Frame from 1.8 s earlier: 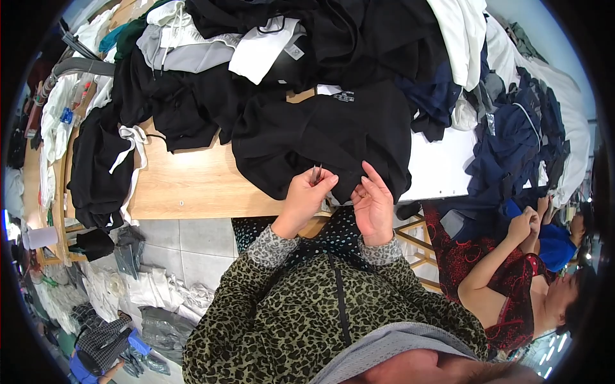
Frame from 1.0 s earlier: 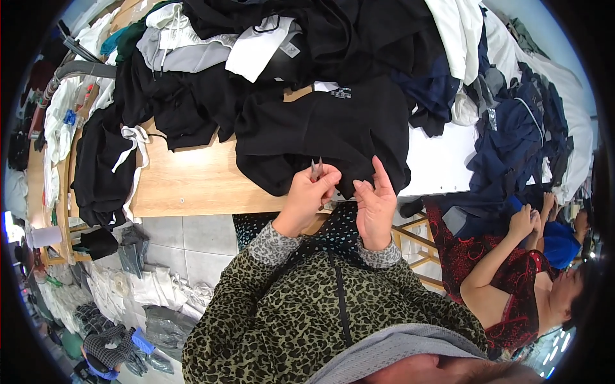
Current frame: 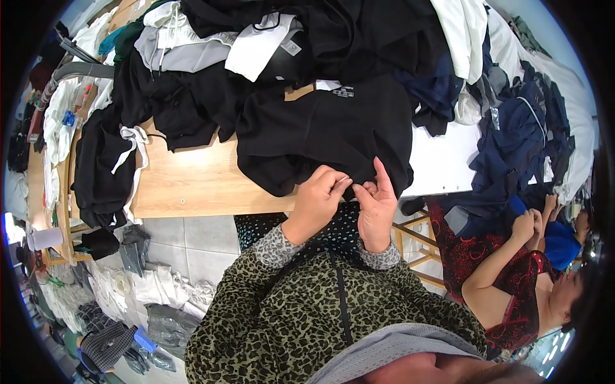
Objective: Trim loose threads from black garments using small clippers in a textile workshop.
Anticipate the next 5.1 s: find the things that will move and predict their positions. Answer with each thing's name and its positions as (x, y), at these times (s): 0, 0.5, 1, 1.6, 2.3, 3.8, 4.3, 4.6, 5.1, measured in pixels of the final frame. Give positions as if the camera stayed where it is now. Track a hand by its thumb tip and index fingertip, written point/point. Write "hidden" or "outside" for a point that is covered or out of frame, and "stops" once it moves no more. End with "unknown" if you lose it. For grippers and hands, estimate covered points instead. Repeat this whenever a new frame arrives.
small metal thread clippers: (336, 184) (309, 174) (297, 174) (324, 165) (334, 192) (318, 183) (317, 184) (327, 184) (335, 198)
left hand: (347, 182)/(343, 178) (329, 172)/(330, 172) (318, 166)/(318, 169) (344, 162)/(342, 162) (340, 203)/(334, 186) (335, 185)/(330, 174) (331, 181)/(328, 182) (340, 174)/(337, 173) (340, 208)/(335, 186)
right hand: (355, 187)/(376, 159) (360, 185)/(379, 158) (357, 185)/(379, 157) (346, 185)/(343, 183) (357, 174)/(351, 179) (365, 188)/(372, 151) (365, 188)/(371, 152) (356, 188)/(348, 178) (359, 176)/(355, 177)

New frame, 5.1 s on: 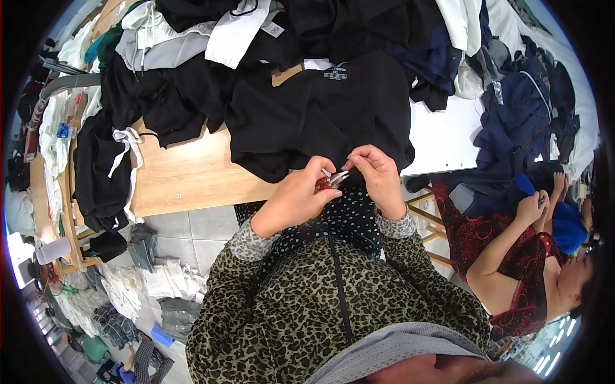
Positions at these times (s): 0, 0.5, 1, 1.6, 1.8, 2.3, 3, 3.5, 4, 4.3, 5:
small metal thread clippers: (330, 180) (334, 178) (318, 169) (307, 179) (303, 182) (328, 169) (316, 156) (306, 154) (297, 151) (329, 155) (338, 171)
left hand: (335, 191)/(328, 168) (339, 187)/(329, 171) (331, 163)/(330, 160) (238, 185)/(241, 175) (320, 181)/(318, 170) (343, 167)/(340, 167) (336, 153)/(336, 159) (325, 151)/(326, 158) (316, 141)/(319, 147) (348, 151)/(349, 154) (346, 183)/(338, 157)
right hand: (353, 156)/(349, 158) (350, 161)/(347, 161) (368, 149)/(351, 150) (367, 164)/(379, 124) (362, 163)/(377, 127) (361, 163)/(369, 138) (361, 162)/(368, 147) (365, 161)/(373, 147) (363, 163)/(366, 149) (351, 166)/(347, 160) (359, 154)/(354, 153)

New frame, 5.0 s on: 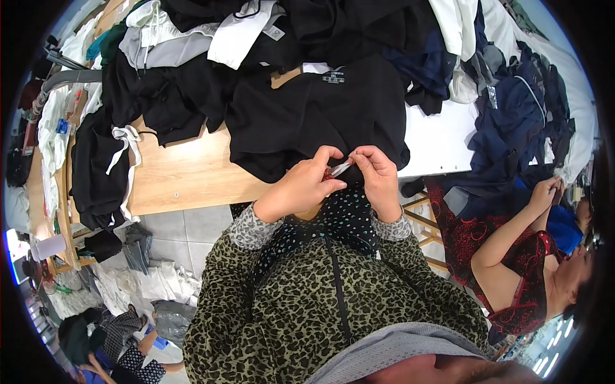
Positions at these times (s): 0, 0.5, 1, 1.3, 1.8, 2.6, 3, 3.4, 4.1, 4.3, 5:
small metal thread clippers: (335, 171) (336, 172) (331, 170) (328, 169) (325, 165) (325, 165) (326, 166) (340, 169) (333, 164) (327, 157) (329, 168)
left hand: (343, 183)/(336, 158) (342, 186)/(340, 160) (332, 140)/(330, 140) (346, 170)/(345, 167) (343, 164)/(344, 161) (353, 160)/(349, 161) (344, 164)/(341, 164) (354, 167)/(350, 167) (351, 160)/(349, 163) (344, 156)/(344, 162) (346, 169)/(344, 167)
right hand: (356, 155)/(352, 154) (357, 157)/(353, 154) (358, 170)/(376, 129) (368, 163)/(380, 148) (364, 168)/(363, 152) (367, 164)/(372, 142) (371, 164)/(379, 138) (362, 170)/(378, 142) (357, 173)/(370, 145) (358, 170)/(372, 143) (356, 172)/(363, 145)

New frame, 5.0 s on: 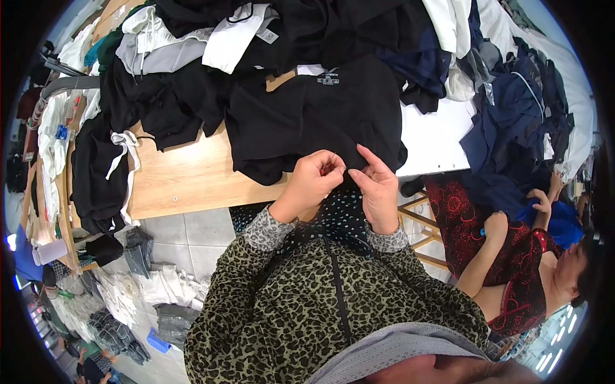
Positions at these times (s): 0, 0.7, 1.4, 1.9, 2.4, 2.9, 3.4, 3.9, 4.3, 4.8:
small metal thread clippers: (324, 169) (309, 156) (300, 146) (299, 152) (338, 181) (342, 180) (338, 169) (328, 173) (320, 176) (321, 172)
left hand: (341, 170)/(339, 168) (325, 158)/(330, 160) (320, 147)/(323, 153) (323, 146)/(322, 143) (347, 191)/(338, 170) (352, 188)/(339, 172) (354, 172)/(348, 161) (320, 208)/(327, 198) (339, 179)/(332, 168) (346, 181)/(335, 163)
right hand: (351, 173)/(358, 146) (354, 172)/(358, 150) (352, 176)/(345, 161) (359, 161)/(354, 163) (362, 160)/(358, 160) (359, 161)/(355, 160) (359, 164)/(354, 162) (370, 159)/(374, 140) (359, 170)/(375, 140) (365, 166)/(377, 146)

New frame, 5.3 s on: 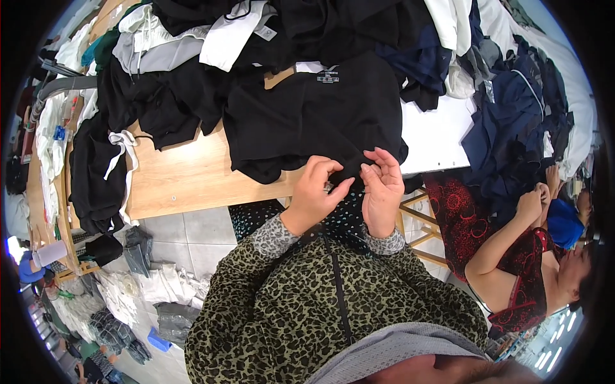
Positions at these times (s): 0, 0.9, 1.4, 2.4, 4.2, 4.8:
small metal thread clippers: (329, 184) (330, 174) (321, 163) (329, 170) (333, 161) (331, 163)
left hand: (348, 180)/(338, 168) (346, 169)/(345, 165) (340, 158)/(340, 164) (336, 185)/(335, 153) (344, 165)/(341, 162) (339, 172)/(336, 154)
right hand: (366, 167)/(376, 147) (360, 170)/(383, 140) (358, 172)/(372, 142) (359, 159)/(354, 157) (354, 167)/(353, 151) (357, 162)/(354, 158)

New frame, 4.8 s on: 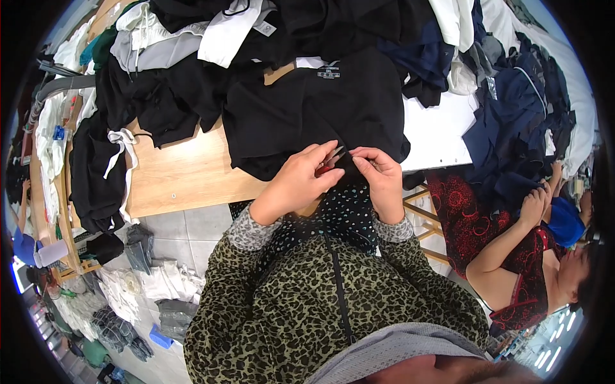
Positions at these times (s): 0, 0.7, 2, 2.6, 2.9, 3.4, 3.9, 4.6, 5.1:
small metal thread clippers: (332, 159) (337, 165) (319, 146) (313, 146) (317, 140) (318, 153) (321, 142) (332, 156) (337, 158)
left hand: (340, 169)/(337, 150) (342, 174)/(335, 154) (334, 149)/(335, 151) (327, 143)/(328, 147) (335, 137)/(336, 145) (340, 147)/(340, 141) (339, 142)/(340, 148) (344, 169)/(329, 143) (348, 168)/(333, 148)
right hand: (358, 159)/(355, 155) (358, 156)/(353, 155) (375, 132)/(378, 120) (370, 134)/(362, 129) (362, 156)/(354, 152) (354, 157)/(350, 151) (349, 160)/(346, 151) (351, 150)/(351, 142) (352, 151)/(351, 144)

